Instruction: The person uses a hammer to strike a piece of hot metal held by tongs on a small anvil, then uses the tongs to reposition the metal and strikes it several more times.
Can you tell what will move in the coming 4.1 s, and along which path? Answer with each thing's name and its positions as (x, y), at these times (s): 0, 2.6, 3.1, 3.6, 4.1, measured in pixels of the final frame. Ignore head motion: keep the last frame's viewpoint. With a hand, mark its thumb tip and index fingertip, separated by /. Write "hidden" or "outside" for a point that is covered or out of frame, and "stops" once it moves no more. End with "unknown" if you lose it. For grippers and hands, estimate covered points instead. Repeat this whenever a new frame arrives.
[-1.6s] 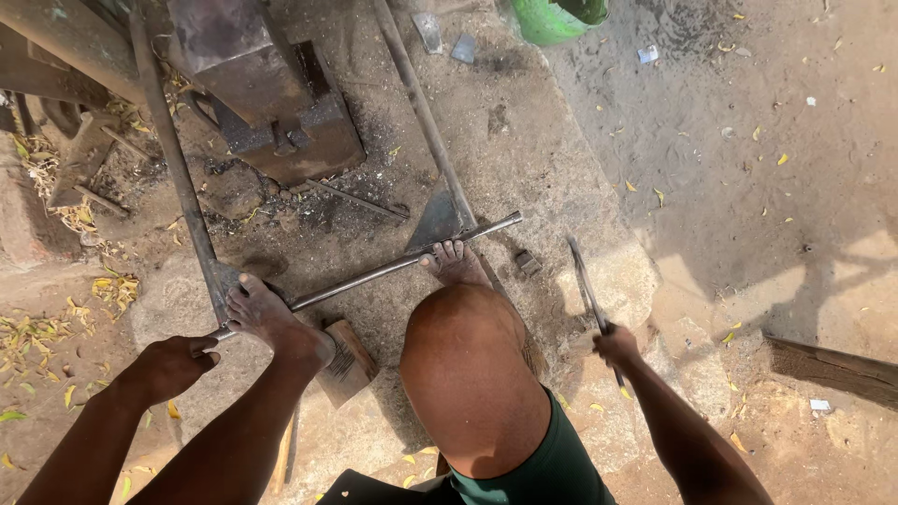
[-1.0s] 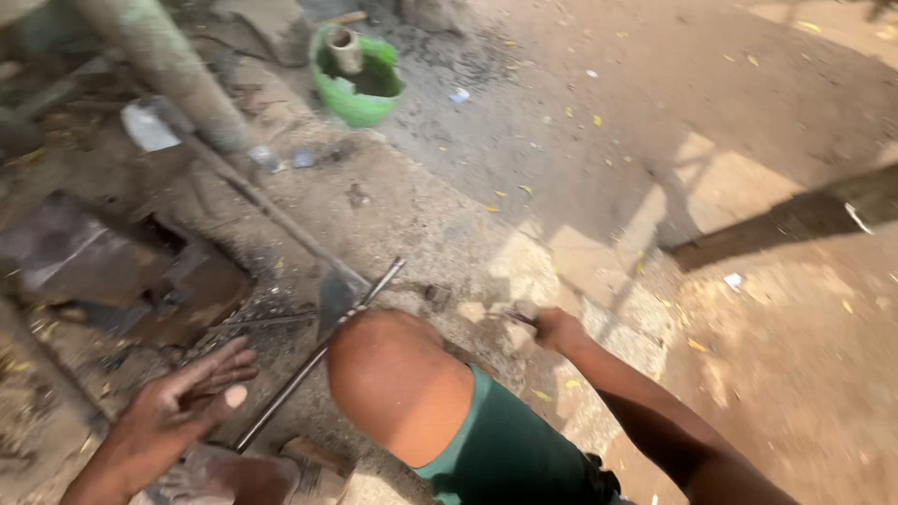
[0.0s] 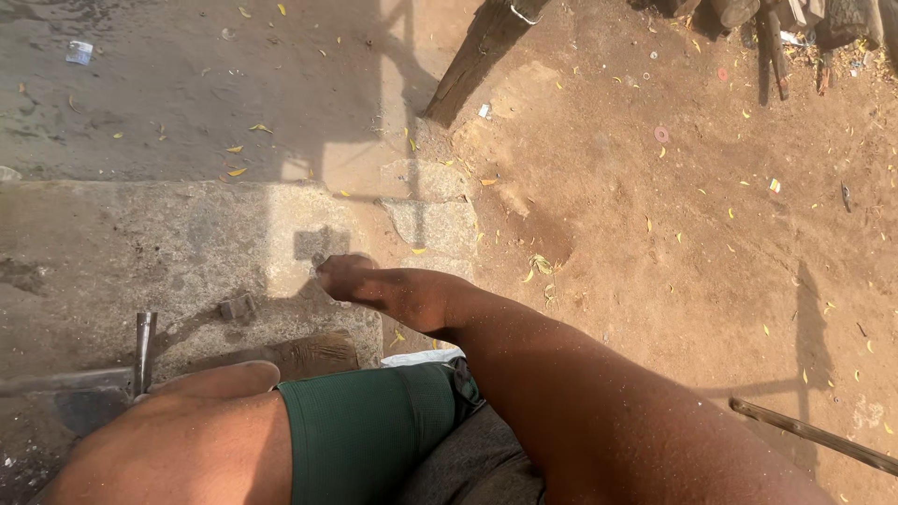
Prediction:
metal blacksmith tongs: (319, 262) hidden hidden hidden (360, 250)
right hand: (328, 281)/(323, 274) (342, 282)/(344, 279) (344, 269)/(343, 269) (321, 281)/(322, 270) (382, 232)/(389, 234)

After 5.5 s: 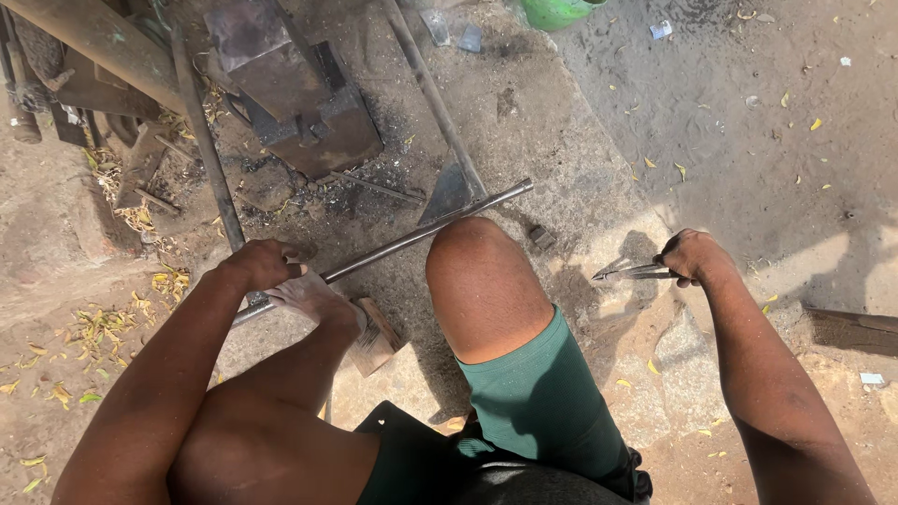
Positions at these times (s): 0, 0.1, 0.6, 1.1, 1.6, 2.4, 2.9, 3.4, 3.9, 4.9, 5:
left hand: (302, 271)/(294, 254) (300, 271)/(293, 253) (294, 278)/(287, 260) (290, 273)/(280, 254) (290, 272)/(279, 255) (286, 275)/(274, 257) (283, 282)/(274, 265) stops
right hand: (659, 258)/(668, 265) (657, 257)/(665, 266) (658, 259)/(669, 270) (659, 266)/(667, 273) (656, 272)/(666, 279) (639, 259)/(649, 262) (646, 258)/(652, 261) (655, 266)/(657, 270) (655, 265)/(661, 269) (651, 273)/(658, 276) (650, 272)/(659, 274)

